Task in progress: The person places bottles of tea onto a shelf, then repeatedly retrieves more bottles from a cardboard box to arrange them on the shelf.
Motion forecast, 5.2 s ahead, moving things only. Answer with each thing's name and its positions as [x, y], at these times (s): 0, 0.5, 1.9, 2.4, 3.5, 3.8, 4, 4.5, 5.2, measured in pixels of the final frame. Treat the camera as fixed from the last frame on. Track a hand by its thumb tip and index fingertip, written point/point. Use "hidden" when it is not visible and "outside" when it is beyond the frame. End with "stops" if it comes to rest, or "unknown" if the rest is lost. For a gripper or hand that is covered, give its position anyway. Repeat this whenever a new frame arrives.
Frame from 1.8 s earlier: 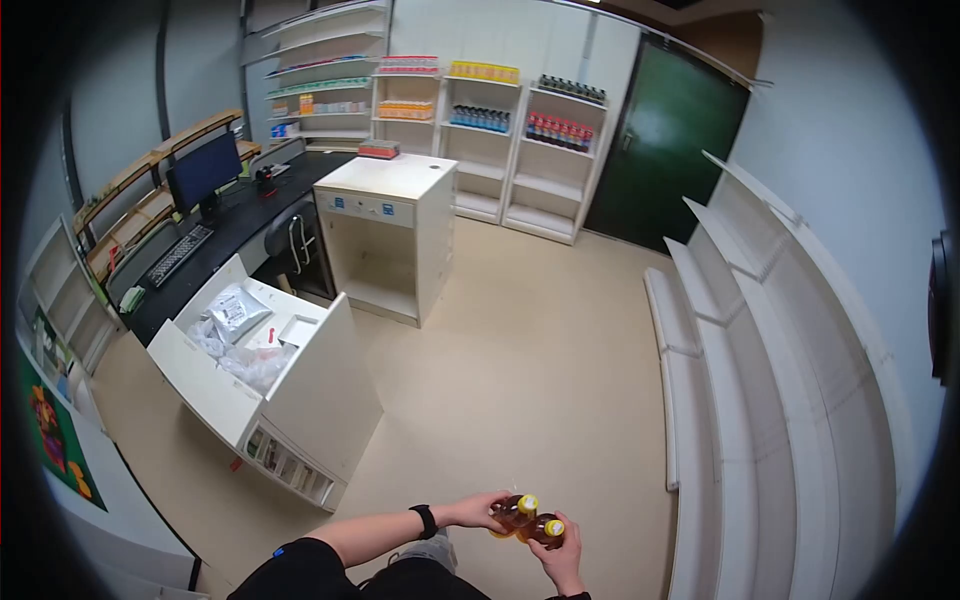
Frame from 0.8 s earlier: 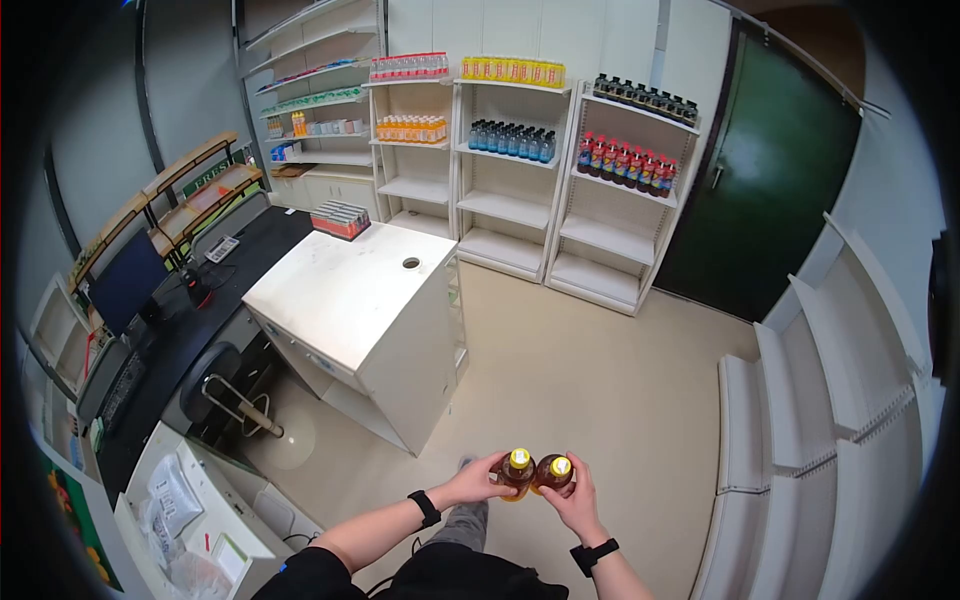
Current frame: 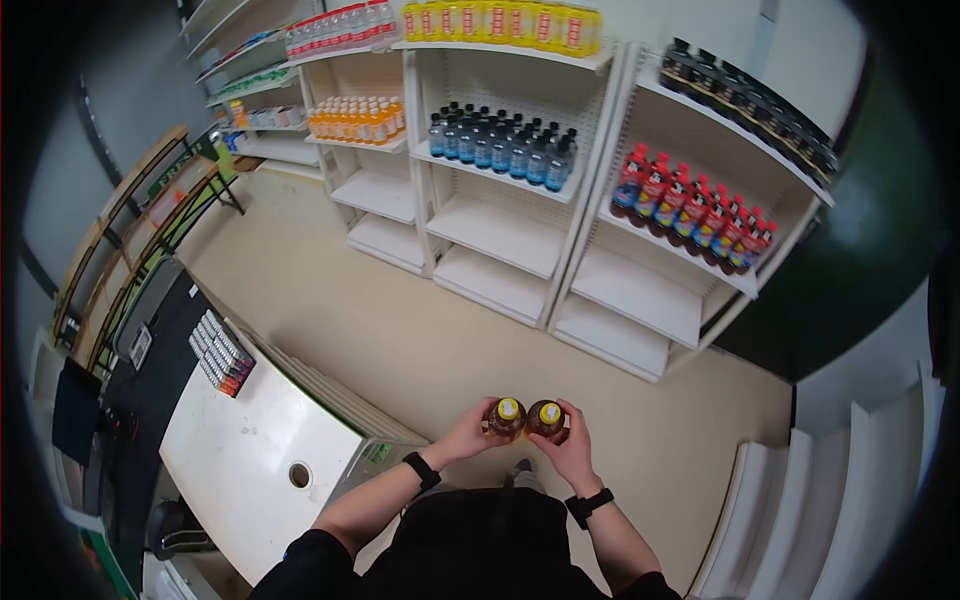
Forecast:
yellow-capped tea bottle: [504, 415] [459, 260] [436, 216] stops
yellow-capped tea bottle: [546, 418] [487, 253] [450, 207] stops
left hand: [512, 442]/[506, 406] [463, 273]/[460, 254] [438, 222]/[432, 212] [439, 229]/[436, 231] [421, 336]/[415, 338] [493, 488]/[489, 498] [550, 555]/[547, 565] outside outside
right hand: [532, 438]/[557, 404] [480, 267]/[498, 247] [450, 216]/[458, 203] [446, 212]/[451, 201] [424, 282]/[414, 277] [425, 397]/[410, 401] [438, 501]/[421, 509] outside unknown

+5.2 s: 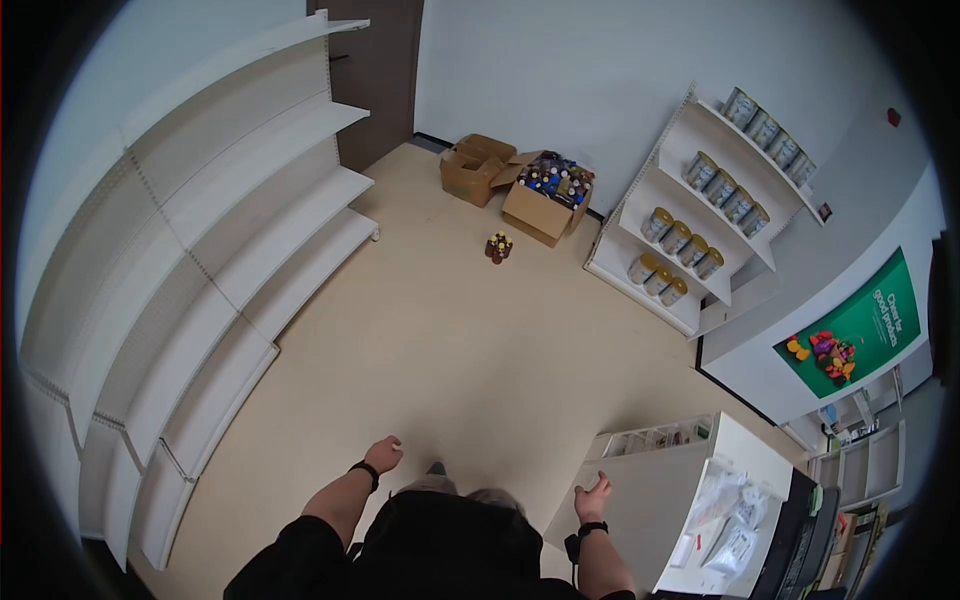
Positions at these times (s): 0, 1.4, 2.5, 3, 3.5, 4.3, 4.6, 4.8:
yellow-capped tea bottle: [498, 253] [496, 237] [560, 256] [446, 525] outside hidden hidden hidden
yellow-capped tea bottle: [507, 247] [503, 234] [510, 268] [396, 503] outside hidden hidden hidden
left hand: [401, 453]/[398, 444] [501, 257]/[493, 250] [528, 289]/[513, 305] [434, 500]/[428, 532] outside unknown
right hand: [578, 490]/[602, 473] [511, 251]/[508, 241] [514, 280]/[487, 280] [414, 497]/[377, 511] outside unknown

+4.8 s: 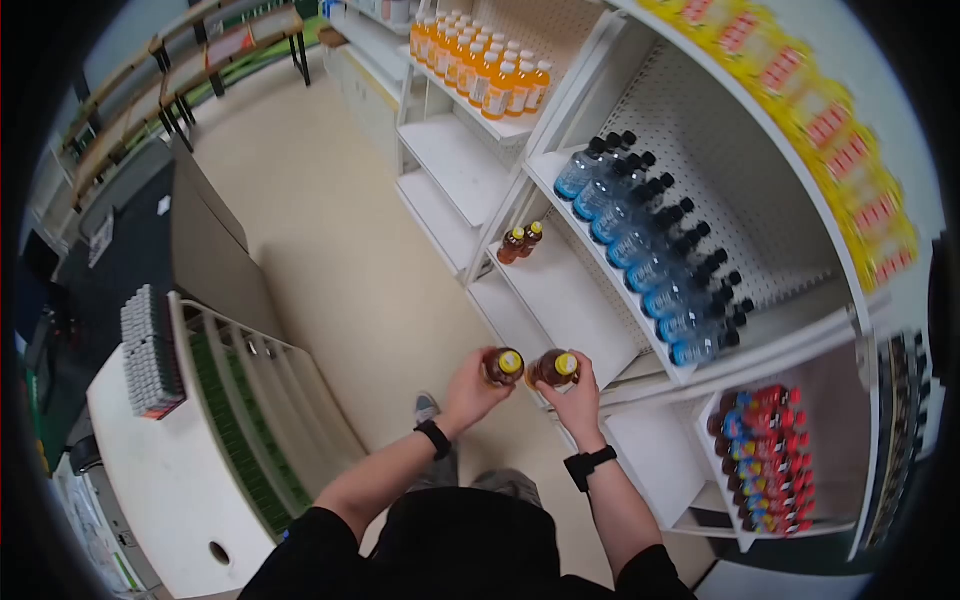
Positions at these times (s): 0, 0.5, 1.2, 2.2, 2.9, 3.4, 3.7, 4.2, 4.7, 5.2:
yellow-capped tea bottle: [502, 366] [521, 265] [522, 258] [523, 268] stops
yellow-capped tea bottle: [554, 367] [545, 261] [546, 256] [540, 248] stops
left hand: [511, 385]/[494, 350] [529, 282]/[516, 261] [527, 274]/[508, 262] [410, 517]/[397, 508] outside outside outside unknown
right hand: [541, 386]/[571, 355] [538, 268]/[556, 250] [539, 266]/[551, 249] [467, 408]/[455, 387] outside/[304, 597] outside outside outside unknown

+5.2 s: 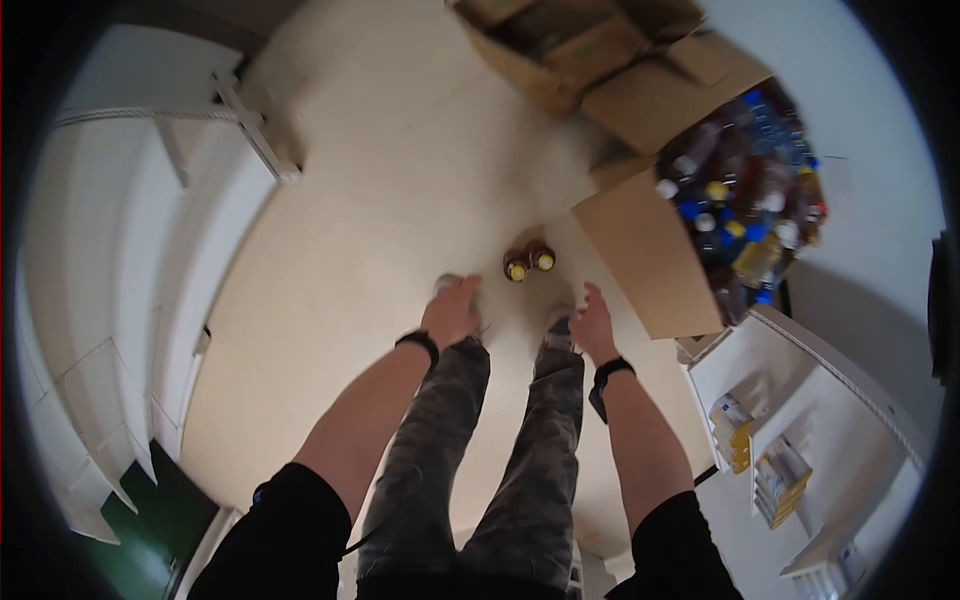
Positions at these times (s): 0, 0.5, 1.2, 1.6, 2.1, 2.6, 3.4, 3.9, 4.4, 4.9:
yellow-capped tea bottle: [516, 265] [508, 269] outside outside outside outside outside outside outside outside
yellow-capped tea bottle: [542, 256] [535, 257] outside outside outside outside outside outside outside outside
left hand: [474, 314]/[476, 279] [509, 276]/[509, 255] outside outside outside outside outside outside outside outside
right hand: [573, 321]/[586, 284] [532, 272]/[535, 241] outside outside outside outside outside outside outside outside

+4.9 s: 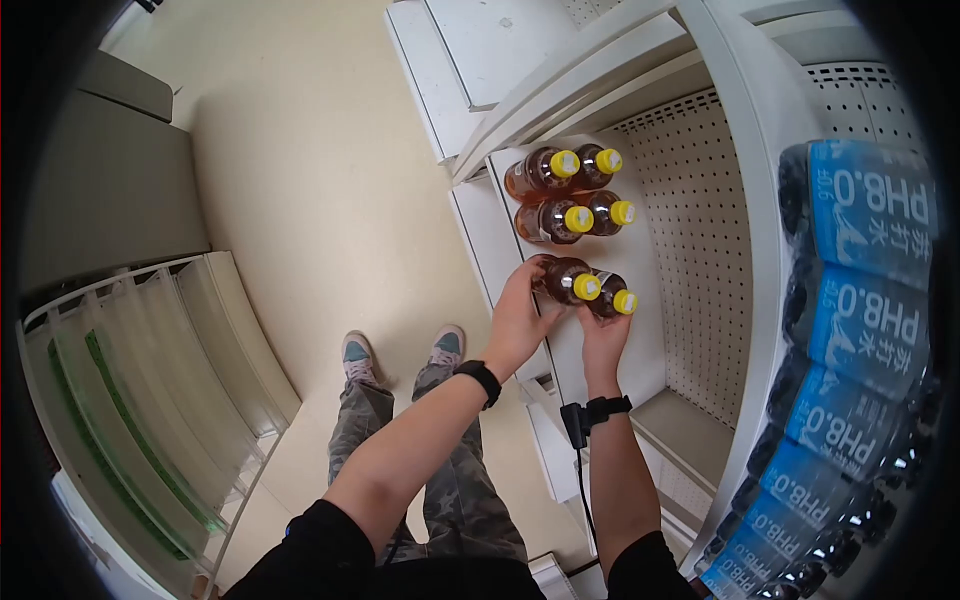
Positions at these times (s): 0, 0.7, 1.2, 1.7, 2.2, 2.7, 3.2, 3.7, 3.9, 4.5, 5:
yellow-capped tea bottle: [607, 294] [614, 257] [607, 262] [607, 262] [607, 262] hidden hidden hidden hidden hidden hidden
left hand: [561, 307]/[544, 265] [552, 288]/[535, 259] [532, 301]/[515, 266] [411, 514]/[418, 491] outside/[291, 592] outside outside outside outside outside outside
right hand: [579, 303]/[609, 285] [586, 275]/[615, 251] [580, 324]/[618, 308] [520, 540]/[549, 528] outside/[461, 588] outside/[258, 597] [220, 592]/[208, 581] outside/[169, 596] [165, 598]/[160, 595] [143, 578]/[139, 575] [156, 585]/[153, 580]

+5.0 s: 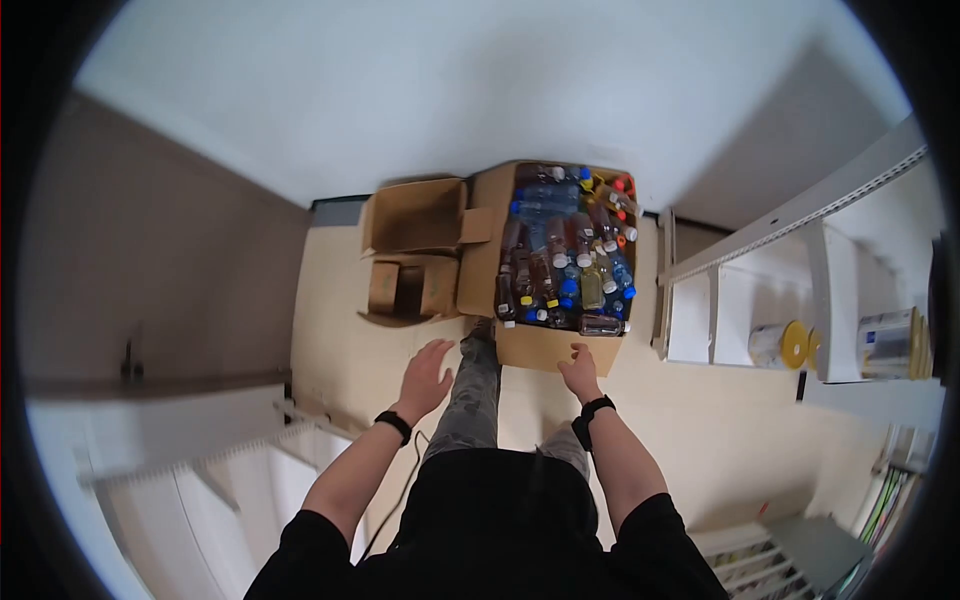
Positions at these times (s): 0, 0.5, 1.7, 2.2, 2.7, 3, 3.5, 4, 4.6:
yellow-capped tea bottle: [523, 283] hidden [533, 245] [534, 242] [536, 233] [533, 237] [513, 243] [568, 411] outside
yellow-capped tea bottle: [545, 282] [545, 282] [549, 269] [551, 271] [551, 271] [548, 282] [544, 281] [587, 429] outside
white-capped reddish drink bottle: [582, 237] [582, 237] [582, 237] [577, 232] [563, 206] [549, 192] [549, 192] hidden hidden
left hand: [448, 369]/[451, 343] [541, 268]/[559, 266] [526, 276]/[529, 254] [530, 271]/[528, 251] [532, 263]/[530, 244] [530, 267]/[528, 246] [517, 267]/[514, 255] [555, 419]/[572, 395] outside
right hand: [561, 363]/[574, 344] [554, 301]/[558, 308] [543, 265]/[566, 263] [570, 241]/[582, 244] [581, 231]/[594, 229] [535, 300]/[557, 306] [521, 288]/[533, 297] [553, 432]/[574, 428] outside

